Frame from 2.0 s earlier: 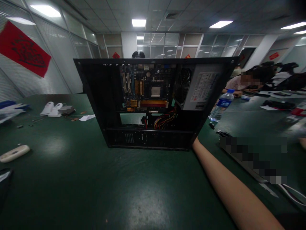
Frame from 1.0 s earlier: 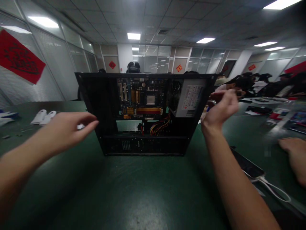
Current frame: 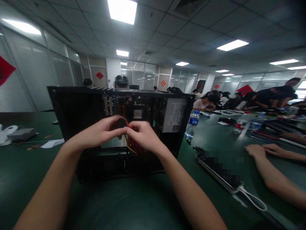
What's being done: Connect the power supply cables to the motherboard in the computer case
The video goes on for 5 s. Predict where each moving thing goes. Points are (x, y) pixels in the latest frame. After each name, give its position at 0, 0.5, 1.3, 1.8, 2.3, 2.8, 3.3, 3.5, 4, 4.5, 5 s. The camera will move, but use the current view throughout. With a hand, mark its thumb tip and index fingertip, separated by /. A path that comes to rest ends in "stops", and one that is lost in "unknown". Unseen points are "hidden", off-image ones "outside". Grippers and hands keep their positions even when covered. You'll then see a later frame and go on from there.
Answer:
multicolored power cable bundle with connector: (133, 141) (134, 137) (137, 136) (137, 136) (138, 142) (134, 140) (132, 142) stops
left hand: (128, 131)/(130, 126) (128, 131)/(130, 115) (132, 130)/(132, 114) (132, 135)/(133, 117) (130, 134)/(133, 123) (136, 132)/(131, 141) (133, 137)/(128, 145) (134, 137)/(130, 145) (133, 136)/(131, 142) stops
right hand: (122, 129)/(127, 137) (127, 124)/(128, 128) (129, 121)/(130, 129) (129, 123)/(129, 134) (131, 135)/(125, 133) (139, 132)/(137, 131) (141, 136)/(137, 133) stops

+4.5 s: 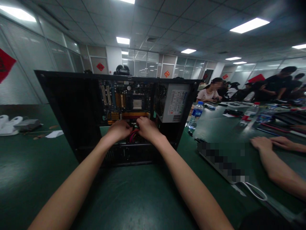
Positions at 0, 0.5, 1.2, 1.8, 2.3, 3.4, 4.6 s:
left hand: (133, 129)/(130, 134) (133, 128)/(131, 131) (132, 127)/(130, 133) (132, 127)/(130, 134) (133, 127)/(132, 133) (135, 124)/(132, 128) (135, 124)/(132, 127)
right hand: (140, 128)/(138, 126) (141, 128)/(137, 125) (139, 128)/(136, 125) (141, 124)/(139, 125) (140, 127)/(139, 125) (143, 125)/(142, 124) (146, 124)/(145, 126)

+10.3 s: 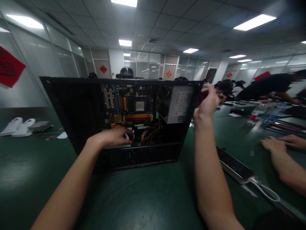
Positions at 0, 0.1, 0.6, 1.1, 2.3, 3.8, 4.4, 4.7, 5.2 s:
multicolored power cable bundle with connector: (146, 134) (146, 134) (145, 134) (136, 124) (141, 124) (141, 125) (143, 126) (141, 125) (138, 129)
left hand: (130, 143)/(133, 138) (132, 141)/(134, 139) (141, 123)/(143, 119) (134, 108)/(130, 107) (127, 121)/(129, 114) (134, 125)/(137, 105) (136, 130)/(138, 111) (133, 129)/(136, 110) (127, 127)/(130, 110)
right hand: (215, 80)/(200, 93) (229, 78)/(214, 89) (140, 102)/(147, 114) (126, 120)/(134, 128) (136, 109)/(136, 111) (129, 120)/(125, 109) (134, 120)/(126, 116) (131, 118)/(124, 114) (133, 121)/(124, 116)

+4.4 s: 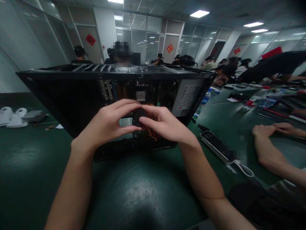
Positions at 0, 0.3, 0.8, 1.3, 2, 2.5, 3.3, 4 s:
multicolored power cable bundle with connector: (147, 125) (145, 123) (141, 125) (141, 125) (139, 127) stops
left hand: (141, 130)/(142, 109) (138, 130)/(139, 108) (131, 126)/(132, 106) (135, 115)/(140, 111) (135, 120)/(138, 118) (136, 121)/(137, 120) (135, 120)/(133, 120) (134, 119)/(134, 121)
right hand: (138, 121)/(129, 115) (136, 119)/(127, 112) (136, 117)/(125, 111) (142, 115)/(136, 112) (145, 122)/(143, 119) (145, 122)/(143, 120) (143, 121)/(142, 118) (143, 120)/(142, 117)

